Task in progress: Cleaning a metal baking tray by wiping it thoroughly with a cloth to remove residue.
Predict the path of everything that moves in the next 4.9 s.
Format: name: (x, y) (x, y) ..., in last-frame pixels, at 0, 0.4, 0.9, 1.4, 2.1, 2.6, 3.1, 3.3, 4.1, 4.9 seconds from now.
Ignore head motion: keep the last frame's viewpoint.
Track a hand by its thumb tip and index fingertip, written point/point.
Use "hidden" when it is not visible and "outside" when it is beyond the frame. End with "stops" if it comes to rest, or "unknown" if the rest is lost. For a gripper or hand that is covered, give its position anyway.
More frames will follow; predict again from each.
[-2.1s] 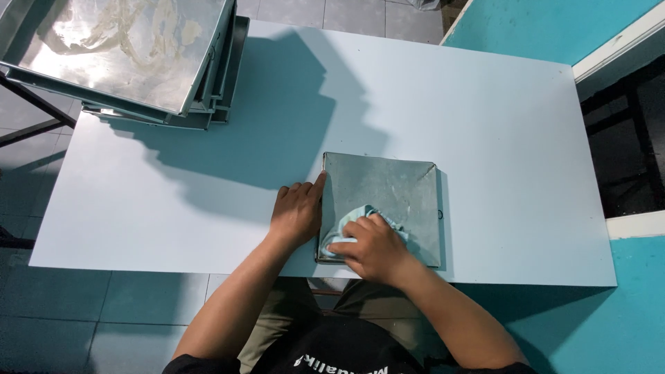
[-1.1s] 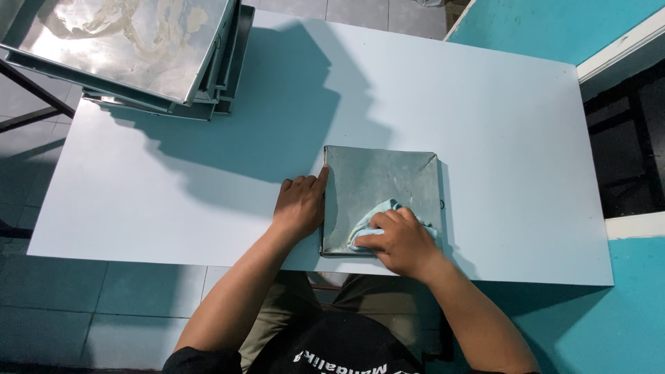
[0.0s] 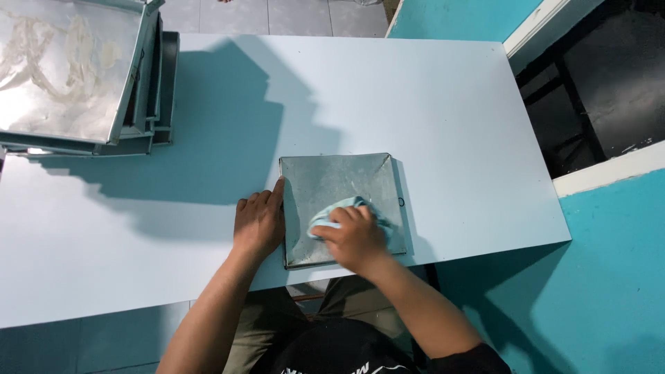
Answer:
light blue cloth: (344, 217) (379, 194) (353, 201) (329, 207) (373, 192) (356, 195) (341, 211) (374, 186) (407, 220) (349, 214)
right hand: (329, 233)/(316, 233) (365, 195)/(361, 193) (342, 209)/(334, 205) (307, 217)/(300, 211) (360, 193)/(360, 195) (346, 202)/(342, 199) (324, 225)/(316, 220) (366, 188)/(363, 181) (397, 226)/(393, 216) (325, 226)/(319, 218)

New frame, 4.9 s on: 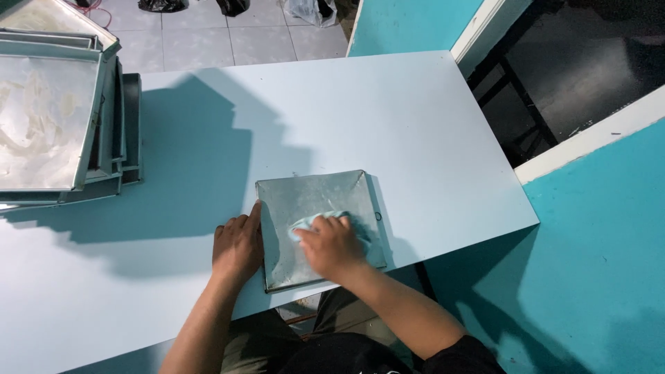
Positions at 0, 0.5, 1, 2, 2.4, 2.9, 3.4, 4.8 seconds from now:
light blue cloth: (326, 225) (335, 197) (350, 184) (315, 190) (297, 208) (310, 208) stops
right hand: (304, 240)/(297, 233) (318, 205)/(318, 196) (339, 191)/(337, 179) (294, 196)/(293, 189) (279, 222)/(273, 214) (291, 224)/(282, 212) (293, 225)/(286, 214) (293, 230)/(286, 220)

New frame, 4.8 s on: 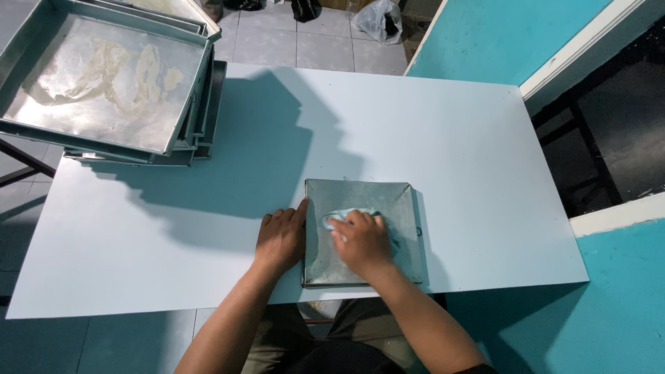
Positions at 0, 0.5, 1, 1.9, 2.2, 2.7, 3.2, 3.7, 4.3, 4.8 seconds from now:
light blue cloth: (355, 220) (345, 229) (350, 231) (363, 240) (334, 248) (342, 246) (378, 243) (384, 236) (388, 234) (385, 230)
right hand: (336, 233)/(331, 222) (325, 246)/(319, 237) (330, 249)/(323, 241) (344, 266)/(340, 261) (311, 284)/(310, 277) (320, 285)/(321, 275) (359, 271)/(360, 265) (365, 263)/(365, 257) (368, 253)/(367, 246) (365, 249)/(359, 237)

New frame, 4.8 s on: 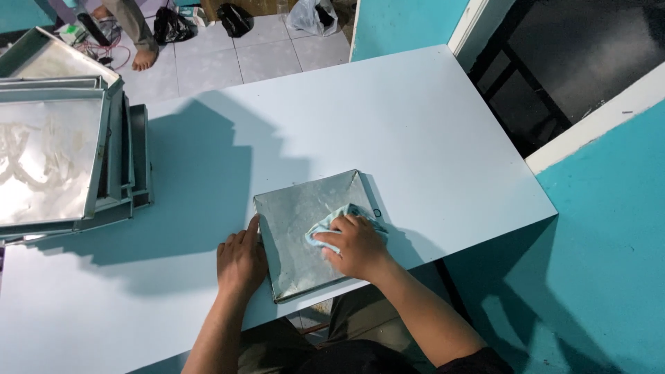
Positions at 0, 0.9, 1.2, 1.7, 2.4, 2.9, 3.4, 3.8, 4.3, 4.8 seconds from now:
light blue cloth: (341, 224) (365, 213) (337, 228) (344, 213) (335, 229) (341, 221) (354, 204) (350, 208) (346, 223) (333, 231)
right hand: (325, 249)/(318, 239) (354, 222)/(351, 204) (318, 248)/(311, 230) (334, 229)/(329, 210) (319, 249)/(312, 230) (331, 236)/(324, 218) (344, 218)/(343, 201) (343, 222)/(339, 204) (333, 240)/(326, 223) (320, 251)/(309, 236)

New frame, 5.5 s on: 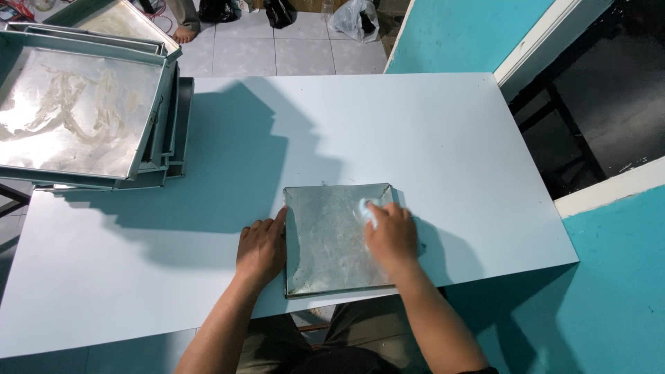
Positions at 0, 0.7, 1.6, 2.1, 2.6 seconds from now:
light blue cloth: (378, 214) (378, 198) (324, 239) (411, 239) (430, 242)
right hand: (372, 223)/(370, 208) (367, 207)/(370, 192) (312, 263)/(296, 250) (406, 253)/(396, 236) (416, 248)/(421, 228)

